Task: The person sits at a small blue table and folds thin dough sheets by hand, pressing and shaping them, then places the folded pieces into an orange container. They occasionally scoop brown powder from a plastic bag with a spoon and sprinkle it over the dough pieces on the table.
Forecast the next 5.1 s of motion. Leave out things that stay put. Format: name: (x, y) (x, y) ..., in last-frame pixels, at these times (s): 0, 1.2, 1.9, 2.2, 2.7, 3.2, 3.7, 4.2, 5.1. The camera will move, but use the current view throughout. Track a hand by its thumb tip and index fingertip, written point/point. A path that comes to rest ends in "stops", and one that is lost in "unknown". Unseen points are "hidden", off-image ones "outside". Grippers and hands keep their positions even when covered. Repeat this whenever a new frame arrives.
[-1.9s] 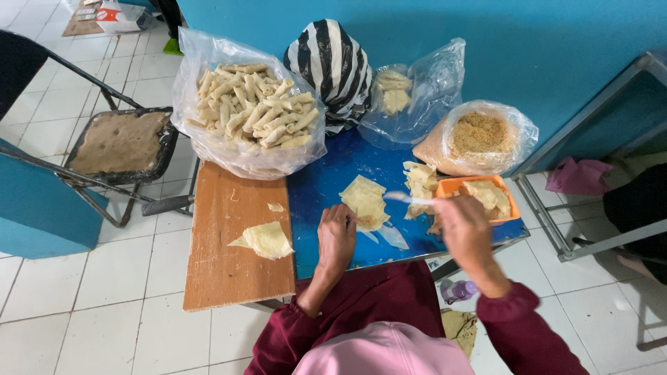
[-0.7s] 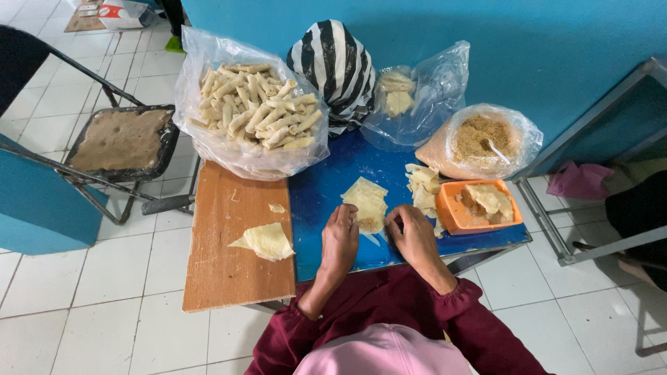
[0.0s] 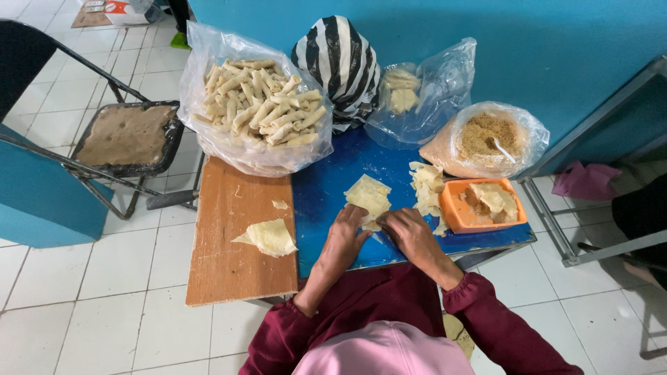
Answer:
white plastic spoon: (503, 149) (503, 149) (503, 149) (503, 149) (503, 149) (503, 149) (494, 141) (502, 138) (463, 164)
thin pale dough sheet: (368, 200) (367, 195) (368, 195) (368, 196) (367, 191) (328, 88) hidden hidden hidden
left hand: (369, 233)/(366, 213) (365, 215)/(365, 212) (362, 216)/(363, 207) (361, 219)/(357, 205) (360, 231)/(365, 216) (366, 227)/(368, 213) (368, 228)/(369, 212) (366, 230)/(366, 213) (355, 220)/(349, 210)
right hand: (387, 227)/(382, 219) (372, 219)/(373, 211) (373, 215)/(372, 207) (379, 216)/(371, 197) (369, 201)/(356, 178) (368, 97)/(364, 61) (495, 143)/(501, 134) (521, 149)/(518, 144) (474, 170)/(466, 160)

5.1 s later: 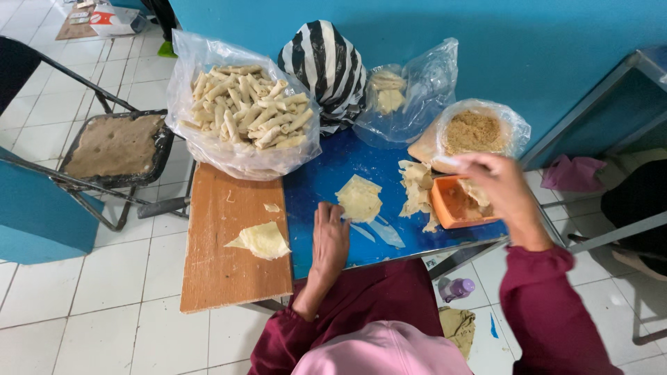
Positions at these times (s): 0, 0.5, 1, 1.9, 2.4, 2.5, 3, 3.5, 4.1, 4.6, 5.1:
white plastic spoon: (451, 161) (379, 202) (378, 207) (487, 139) stops
left hand: (348, 221)/(342, 211) (343, 214)/(339, 211) (348, 212)/(345, 212) (349, 215)/(344, 197) (352, 215)/(347, 197) (351, 215)/(347, 197) (349, 212)/(344, 196) (354, 214)/(344, 196) (353, 210)/(347, 190) (360, 219)/(354, 198) (365, 222)/(363, 210)
right hand: (462, 166)/(455, 157) (393, 203)/(390, 199) (396, 208)/(390, 204) (387, 199)/(393, 193) (381, 207)/(388, 202) (380, 206)/(386, 202) (378, 205)/(384, 201) (378, 204)/(384, 197) (380, 212)/(375, 196) (381, 215)/(371, 199) (373, 207)/(374, 202)

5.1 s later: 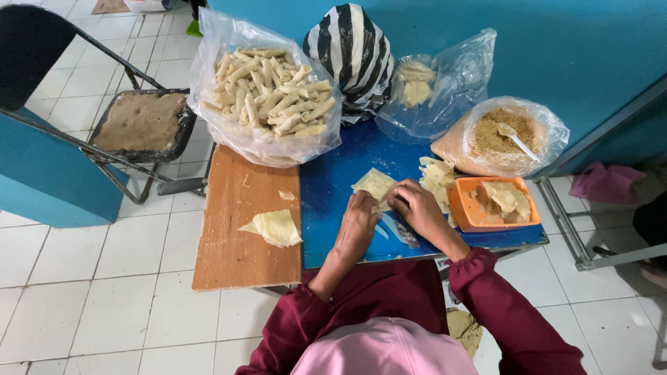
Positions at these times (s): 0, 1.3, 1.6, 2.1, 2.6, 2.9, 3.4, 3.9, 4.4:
thin pale dough sheet: (375, 189) (374, 186) (374, 186) (376, 186) (376, 187) (376, 186) (376, 187) (380, 182) (383, 176)
left hand: (379, 217)/(378, 204) (369, 198)/(373, 197) (371, 206)/(375, 198) (371, 203)/(370, 201) (375, 204)/(371, 200) (371, 201)/(369, 200) (371, 200)/(366, 192) (363, 203)/(352, 184) (364, 202)/(353, 186)
right hand: (389, 201)/(390, 197) (380, 205)/(380, 198) (379, 203)/(381, 199) (380, 205)/(383, 194) (379, 196)/(378, 192) (378, 201)/(380, 192) (391, 199)/(385, 190) (383, 186)/(371, 172) (381, 174)/(377, 167)

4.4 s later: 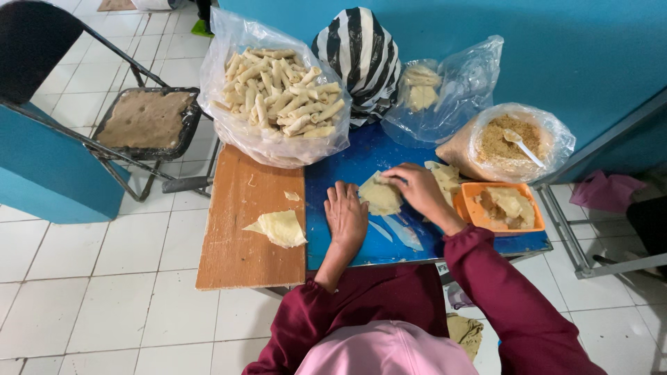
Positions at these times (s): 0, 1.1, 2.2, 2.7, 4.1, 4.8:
white plastic spoon: (523, 147) (523, 147) (523, 147) (523, 147) (507, 147) (505, 150)
thin pale dough sheet: (387, 179) (391, 204) (390, 209) hidden hidden hidden
thin pale dough sheet: (379, 198) (379, 198) (379, 198) (379, 198) (399, 223) (385, 224)
left hand: (366, 205)/(356, 188) (379, 200)/(379, 199) (376, 209)/(371, 194) (355, 194)/(351, 177) (387, 206)/(382, 207) (371, 234)/(360, 209)
right hand: (385, 177)/(380, 170) (390, 216)/(392, 209) (387, 217)/(395, 197) (320, 85)/(322, 35) (529, 155)/(521, 147) (530, 165)/(524, 157)

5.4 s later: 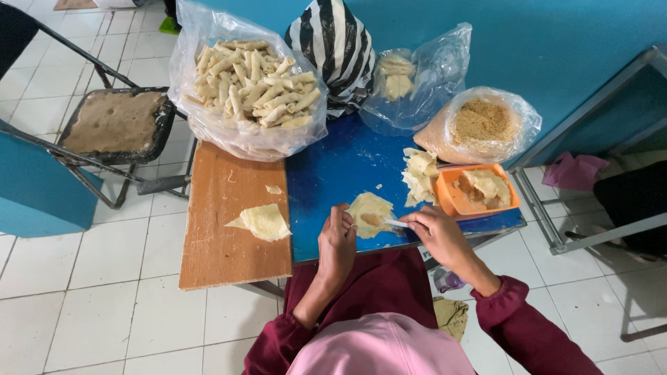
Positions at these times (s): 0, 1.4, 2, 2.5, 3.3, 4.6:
white plastic spoon: (385, 221) (500, 137) stops
left hand: (353, 227)/(347, 206) (364, 235)/(363, 219) (365, 231)/(365, 222) (367, 235)/(367, 228) (365, 225)/(364, 221) (366, 222)/(364, 215)
right hand: (410, 225)/(404, 219) (452, 178)/(451, 171) (385, 241)/(390, 221) (379, 227)/(376, 219) (378, 228)/(373, 218) (383, 219)/(377, 211)

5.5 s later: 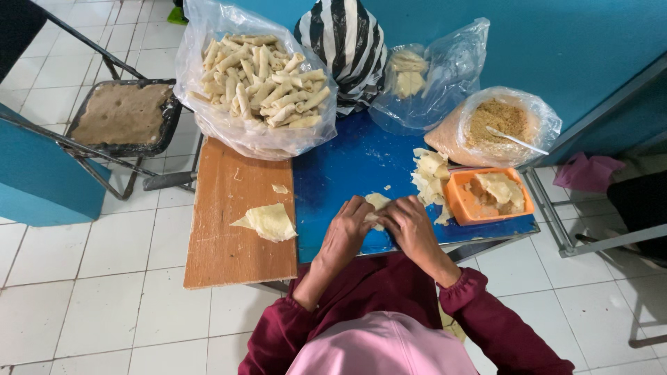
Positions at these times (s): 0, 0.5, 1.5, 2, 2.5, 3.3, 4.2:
white plastic spoon: (516, 140) (516, 140) (516, 140) (502, 134) (512, 133) (504, 133) (503, 139)
thin pale dough sheet: hidden hidden (381, 208) (390, 201) (372, 214) (367, 214) (367, 214)
left hand: (372, 224)/(371, 210) (364, 217)/(358, 204) (363, 213)/(359, 208) (385, 207)/(384, 186) (358, 218)/(359, 196) (321, 118)/(335, 94) (282, 24)/(297, 15)
right hand: (379, 219)/(380, 211) (394, 221)/(379, 201) (387, 71)/(375, 43) (518, 136)/(522, 128) (527, 141)/(524, 135) (525, 131)/(521, 128) (516, 142)/(509, 132)

